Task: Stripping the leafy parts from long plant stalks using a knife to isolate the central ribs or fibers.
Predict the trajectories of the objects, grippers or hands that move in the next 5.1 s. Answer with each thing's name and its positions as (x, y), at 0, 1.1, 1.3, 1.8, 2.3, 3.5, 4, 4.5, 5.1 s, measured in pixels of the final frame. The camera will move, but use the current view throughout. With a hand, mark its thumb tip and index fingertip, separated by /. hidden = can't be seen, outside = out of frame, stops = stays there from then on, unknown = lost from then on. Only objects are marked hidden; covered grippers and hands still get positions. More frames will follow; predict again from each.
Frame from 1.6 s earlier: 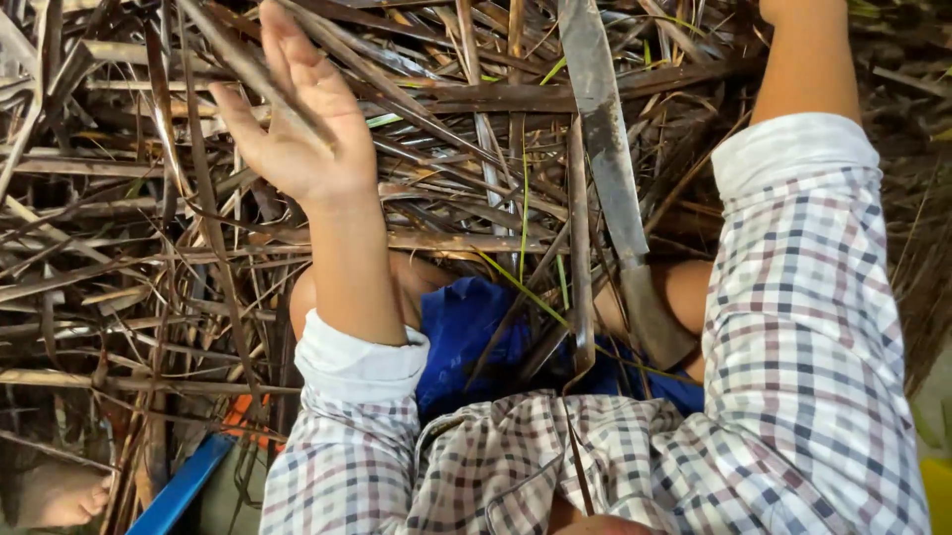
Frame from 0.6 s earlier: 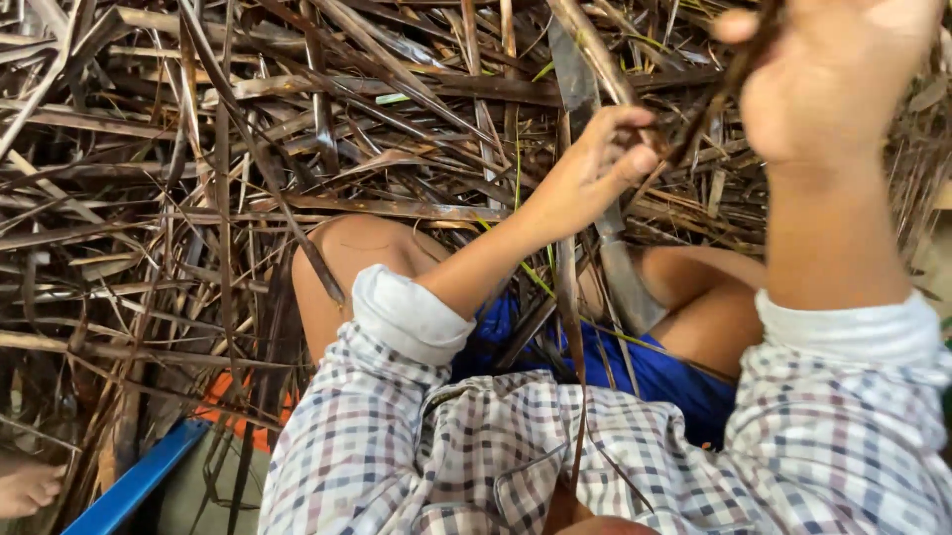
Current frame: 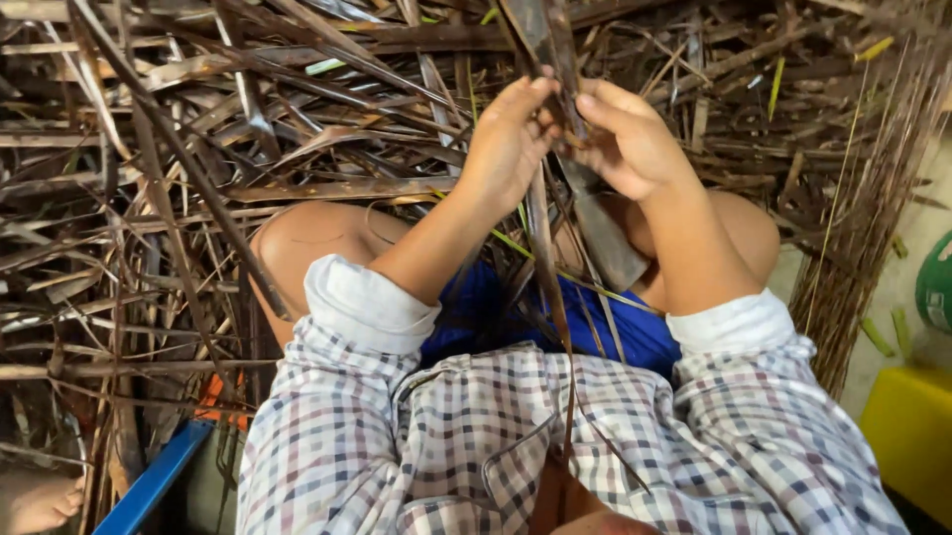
machete knife: (565, 141) (565, 141) (560, 124) (553, 131) (599, 127) (540, 142) (553, 132) (531, 135) (517, 111)
dried palm leaf with central rib: (558, 52) (488, 64) (511, 63) (497, 47) (503, 53) (545, 74) (557, 59) (540, 57) (555, 25)
narrow tapered brown leaf strip: (549, 275) (549, 275) (549, 275) (549, 275) (549, 275) (549, 275) (549, 275) (564, 280) (572, 264)
left hand: (539, 83)/(552, 78) (492, 68)/(512, 47) (503, 64)/(533, 57) (493, 60)/(525, 50) (518, 70)/(528, 56) (514, 85)/(524, 90) (527, 125)/(510, 95) (587, 485)/(567, 493) (614, 482)/(631, 523)
right hand: (579, 100)/(562, 89) (538, 132)/(513, 129) (564, 108)/(571, 82) (546, 111)/(550, 113) (601, 103)/(591, 84) (555, 152)/(541, 141) (565, 134)/(545, 70) (536, 136)/(527, 88) (534, 137)/(526, 88)

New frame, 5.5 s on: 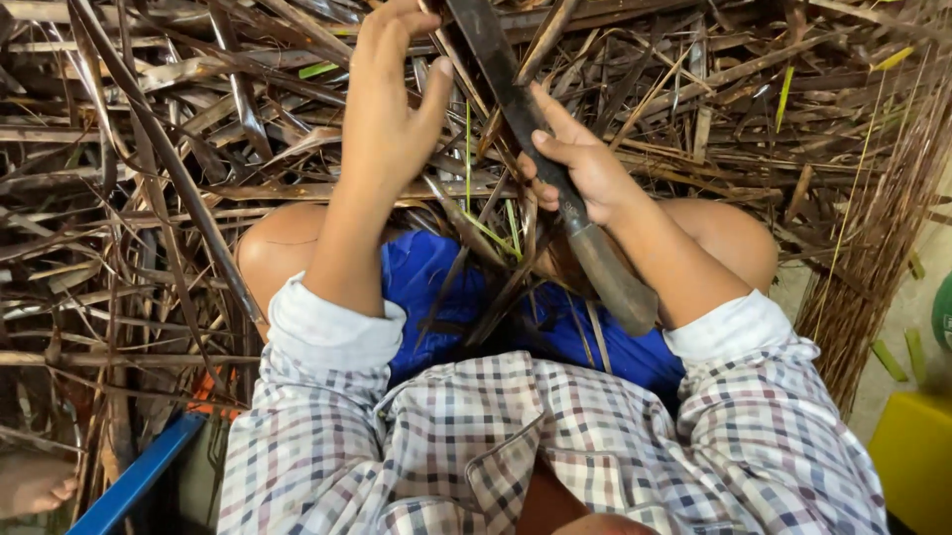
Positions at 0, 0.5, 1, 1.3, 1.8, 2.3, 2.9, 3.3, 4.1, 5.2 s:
machete knife: (521, 119) (540, 120) (538, 125) (530, 129) (541, 127) (628, 120) (521, 133) (622, 114) (577, 125) (619, 124)
dried palm leaf with central rib: (549, 37) (552, 37) (541, 50) (537, 55) (546, 61) (570, 69) (544, 65) (556, 66) (535, 96) (551, 83)
left hand: (445, 67)/(445, 40) (517, 123)/(510, 79) (535, 109)/(534, 95) (523, 96)/(524, 96) (512, 96)/(523, 100) (495, 97)/(493, 112) (492, 105)/(511, 100) (483, 92)/(491, 101) (512, 104)/(520, 91) (494, 106)/(489, 105)
right hand: (534, 140)/(526, 84) (545, 133)/(547, 66) (544, 143)/(544, 69) (538, 144)/(537, 75) (551, 132)/(558, 66) (628, 73)/(631, 23) (532, 146)/(527, 85) (619, 79)/(618, 36) (577, 104)/(596, 43) (624, 83)/(631, 27)

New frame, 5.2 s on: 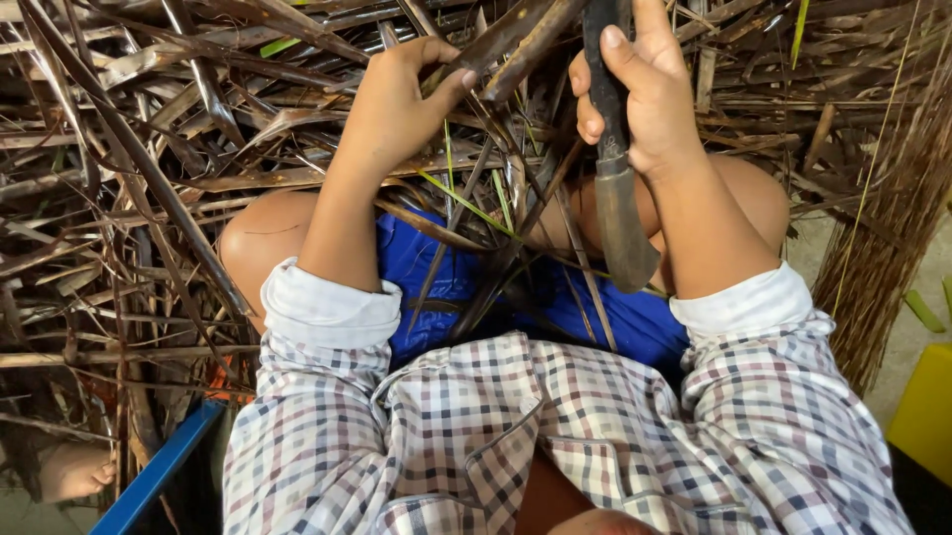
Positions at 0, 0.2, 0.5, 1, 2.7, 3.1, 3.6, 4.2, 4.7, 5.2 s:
machete knife: (607, 82) (614, 82) (561, 89) (498, 100) (618, 30) (623, 22) (660, 16) (743, 2) (528, 14) (505, 16)
dried palm leaf with central rib: (528, 42) (535, 37) (527, 26) (513, 20) (470, 38) (442, 39) (466, 16) outside outside outside
left hand: (468, 73)/(463, 73) (463, 84)/(471, 72) (491, 75)/(497, 67) (473, 77)/(485, 74) (333, 127)/(340, 146) (167, 185)/(180, 188) unknown
right hand: (607, 34)/outside (612, 29)/outside (553, 65)/outside (503, 111)/(502, 48) outside outside unknown

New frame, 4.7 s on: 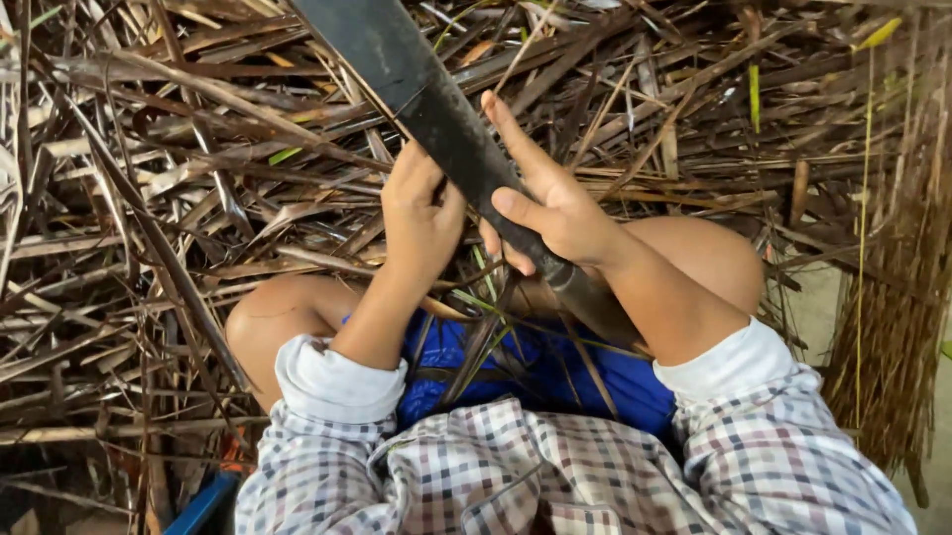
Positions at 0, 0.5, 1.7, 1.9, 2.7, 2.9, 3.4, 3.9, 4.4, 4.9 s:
machete knife: (454, 134) (442, 133) (672, 99) (697, 86) (741, 94) (749, 94) (446, 147) (430, 160) (516, 130) (554, 127)
dried palm leaf with central rib: (524, 52) (522, 63) (536, 81) (537, 75) (473, 76) (467, 81) (477, 56) (521, 76) (558, 62) (499, 107)
left hand: (455, 156)/(469, 147) (433, 164)/(453, 150) (380, 159)/(398, 156) (347, 164)/(365, 160) (165, 138)/(175, 118) (188, 130)/(187, 113) (426, 155)/(441, 152) (442, 163)/(454, 170) (433, 160)/(444, 176) (415, 155)/(426, 163)
right hand: (494, 197)/(493, 98) (489, 196)/(479, 110) (682, 86)/(695, 7) (706, 77)/outside (768, 54)/outside (780, 49)/outside (487, 201)/(469, 149) (472, 213)/(463, 125) (528, 169)/(540, 66) (556, 152)/(573, 47)

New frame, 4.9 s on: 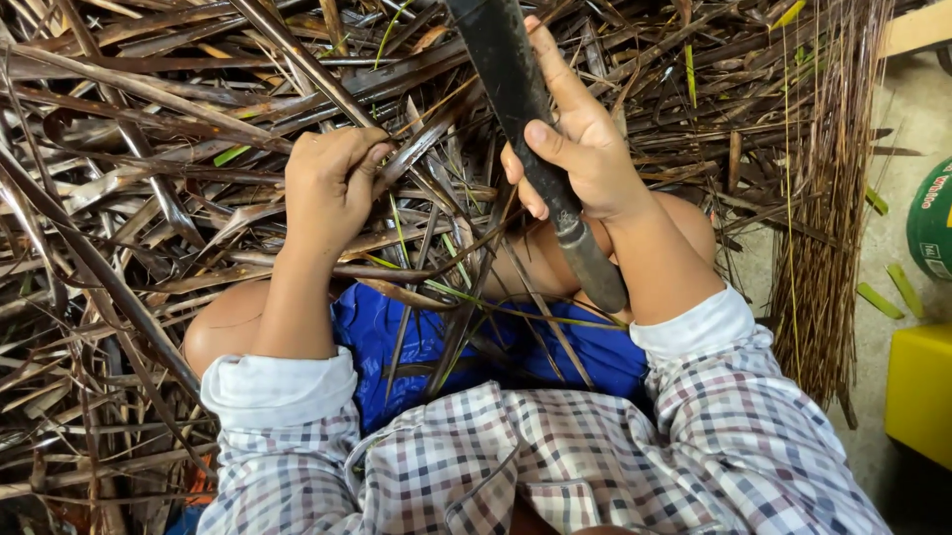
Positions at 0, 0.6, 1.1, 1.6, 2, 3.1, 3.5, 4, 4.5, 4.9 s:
machete knife: (521, 104) (587, 91) (465, 111) (557, 85) (593, 86) (596, 87) (561, 86) (596, 88) (610, 83) (615, 82)
dried palm leaf with central rib: (461, 89) (478, 75) (495, 63) (477, 74) (485, 69) (484, 65) (485, 67) (492, 77) (491, 71) (471, 67)
left hand: (378, 143)/(390, 151) (351, 141)/(360, 152) (355, 138)/(367, 143) (356, 142)/(366, 151) (359, 144)/(367, 154) (366, 148)/(372, 161) (368, 151)/(373, 162) (363, 169)/(369, 186) (333, 171)/(343, 193) (316, 160)/(324, 172)
right hand: (527, 128)/(532, 24) (590, 93)/outside (492, 166)/(482, 65) (558, 118)/(582, 5) (592, 94)/outside (596, 95)/outside (568, 118)/(588, 6) (598, 101)/(620, 1) (615, 95)/outside (621, 90)/outside

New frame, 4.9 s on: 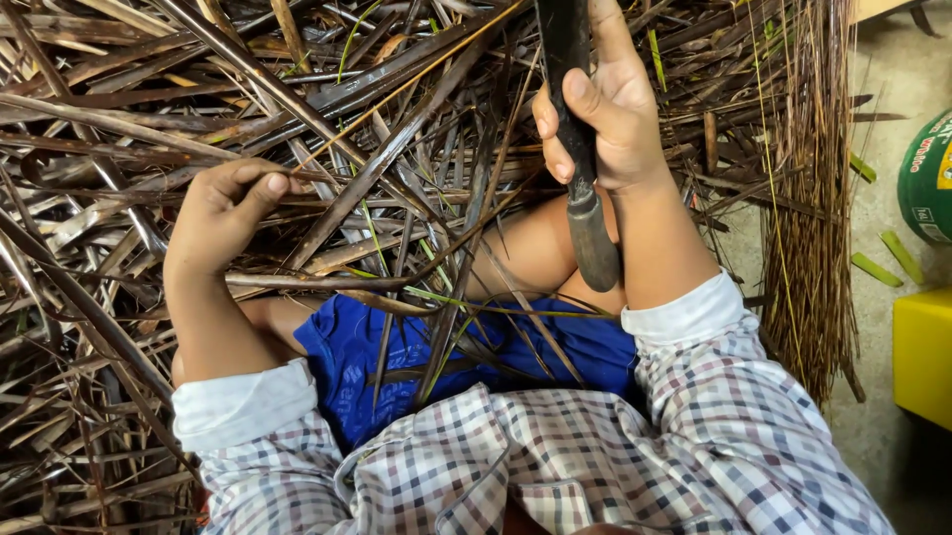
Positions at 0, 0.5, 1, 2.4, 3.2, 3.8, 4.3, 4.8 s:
machete knife: (568, 74) (516, 91) (544, 80) (436, 104) (617, 67) (566, 67) (569, 71) (462, 117)
dried palm leaf with central rib: (431, 71) (428, 69) (422, 71) (466, 60) (422, 61) (163, 63) hidden hidden
left hand: (286, 177)/(296, 188) (281, 153)/(290, 159) (272, 153)/(283, 162) (345, 159)/(351, 158) (264, 152)/(278, 166) (153, 126)/(114, 92) (212, 131)/(212, 110) outside
right hand: (572, 82)/outside (521, 119)/outside (545, 102)/outside (466, 170)/(460, 51) (627, 37)/outside (564, 36)/outside (565, 53)/outside (483, 186)/(504, 44)

